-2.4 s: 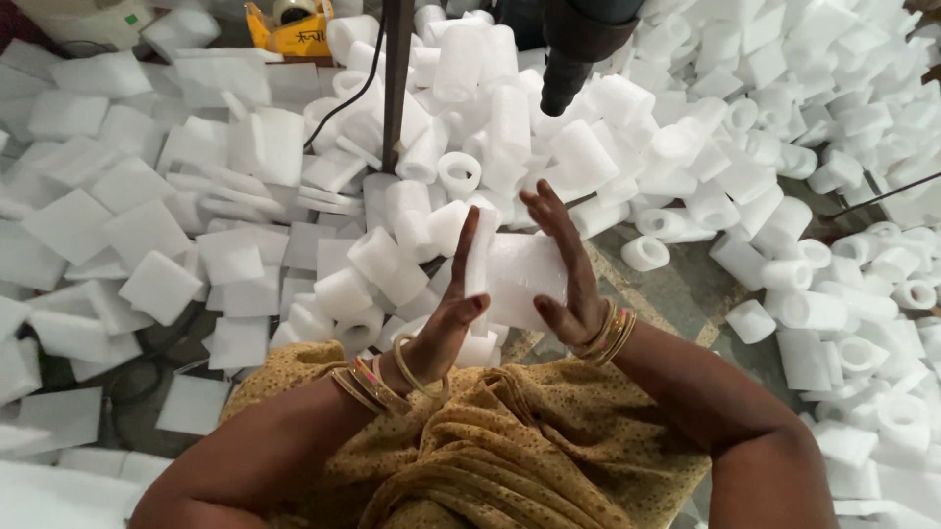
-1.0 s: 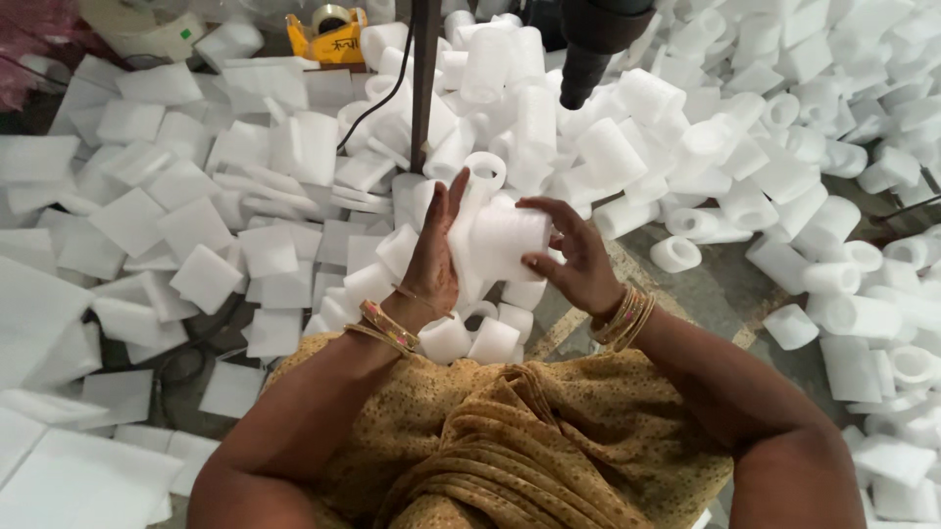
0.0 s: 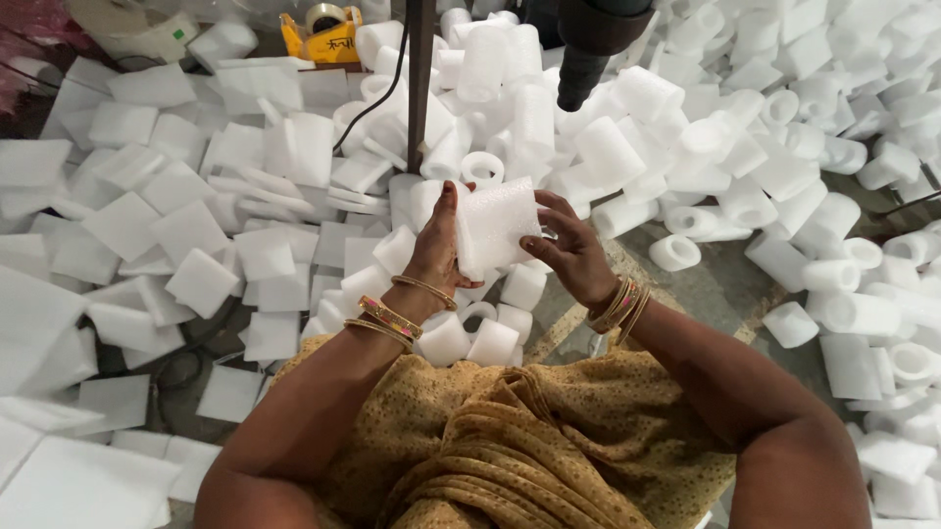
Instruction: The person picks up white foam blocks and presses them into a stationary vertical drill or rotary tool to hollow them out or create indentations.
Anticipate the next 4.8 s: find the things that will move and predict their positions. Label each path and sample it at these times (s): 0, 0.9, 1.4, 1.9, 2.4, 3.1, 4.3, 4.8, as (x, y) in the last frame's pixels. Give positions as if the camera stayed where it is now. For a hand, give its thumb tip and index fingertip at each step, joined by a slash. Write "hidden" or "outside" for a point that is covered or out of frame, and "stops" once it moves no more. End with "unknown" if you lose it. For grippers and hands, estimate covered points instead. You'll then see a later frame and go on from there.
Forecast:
white foam tube: (493, 342) (493, 342) (493, 342) (493, 342) (485, 310) (476, 283) (560, 231) (573, 221)
left hand: (444, 181)/(472, 186) (436, 183)/(427, 166) (432, 182)/(428, 168) (396, 222)/(381, 202) (350, 280)/(308, 270) (392, 328)/(332, 301) (499, 227)/(536, 187) (491, 204)/(544, 189)
right hand: (524, 242)/(519, 212) (918, 67)/outside (565, 249)/(566, 250) (490, 316)/(499, 299) (475, 282)/(488, 257) (471, 282)/(477, 252) (521, 260)/(578, 184) (549, 230)/(620, 167)

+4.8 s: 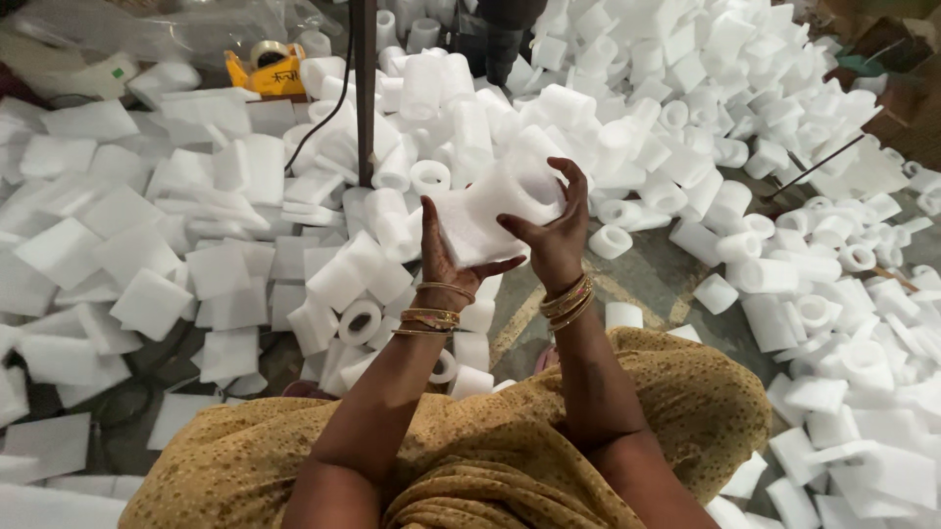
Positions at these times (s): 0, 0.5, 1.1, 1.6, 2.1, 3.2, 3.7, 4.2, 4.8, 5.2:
white foam tube: (518, 197) (497, 199) (488, 140) (491, 105) (484, 118) (565, 241) (568, 237) (559, 241) (556, 242) (544, 231)
white foam square: (468, 231) (465, 229) (463, 175) (462, 145) (458, 150) (526, 225) (528, 235) (526, 240) (519, 239) (503, 223)
left hand: (441, 201)/(485, 190) (434, 192)/(482, 187) (422, 140)/(470, 139) (409, 121)/(471, 114) (404, 127)/(468, 121) (509, 220)/(543, 180) (519, 200)/(542, 161) (513, 184)/(555, 176) (525, 200)/(552, 168) (521, 211)/(530, 139)
right hand: (495, 221)/(549, 160) (481, 225)/(521, 167) (483, 158)/(507, 106) (489, 126)/(513, 74) (485, 134)/(507, 88) (592, 233)/(571, 199) (583, 258)/(584, 199) (568, 274)/(567, 223) (555, 288)/(557, 230) (552, 289)/(555, 198)

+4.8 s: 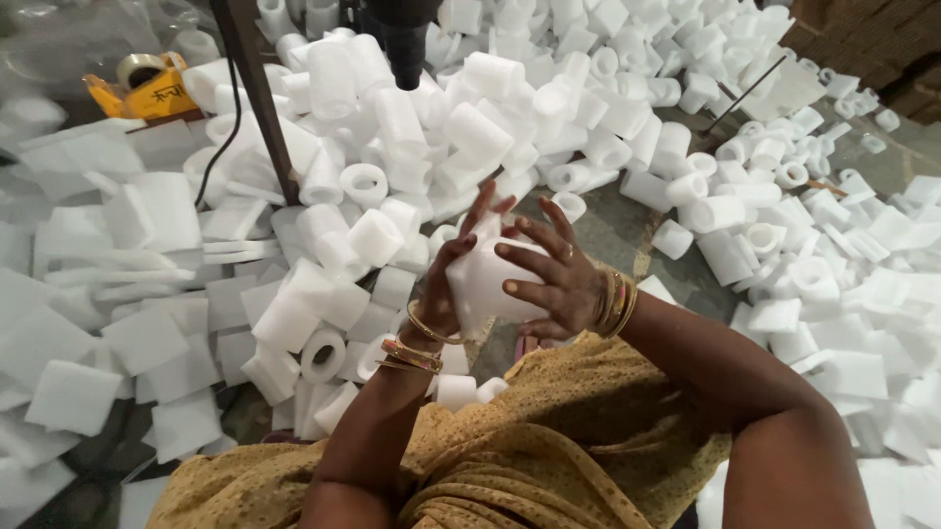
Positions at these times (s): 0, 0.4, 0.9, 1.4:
white foam tube: (512, 279) (496, 271) (490, 262) (446, 291)
white foam square: (470, 279) (446, 277) (445, 266) (407, 297)
left hand: (466, 240)/(489, 182) (463, 265)/(455, 164) (456, 251)/(450, 165) (379, 239)/(372, 209)
right hand: (522, 332)/(509, 279) (519, 325)/(500, 225) (502, 309)/(491, 238) (472, 277)/(458, 254)

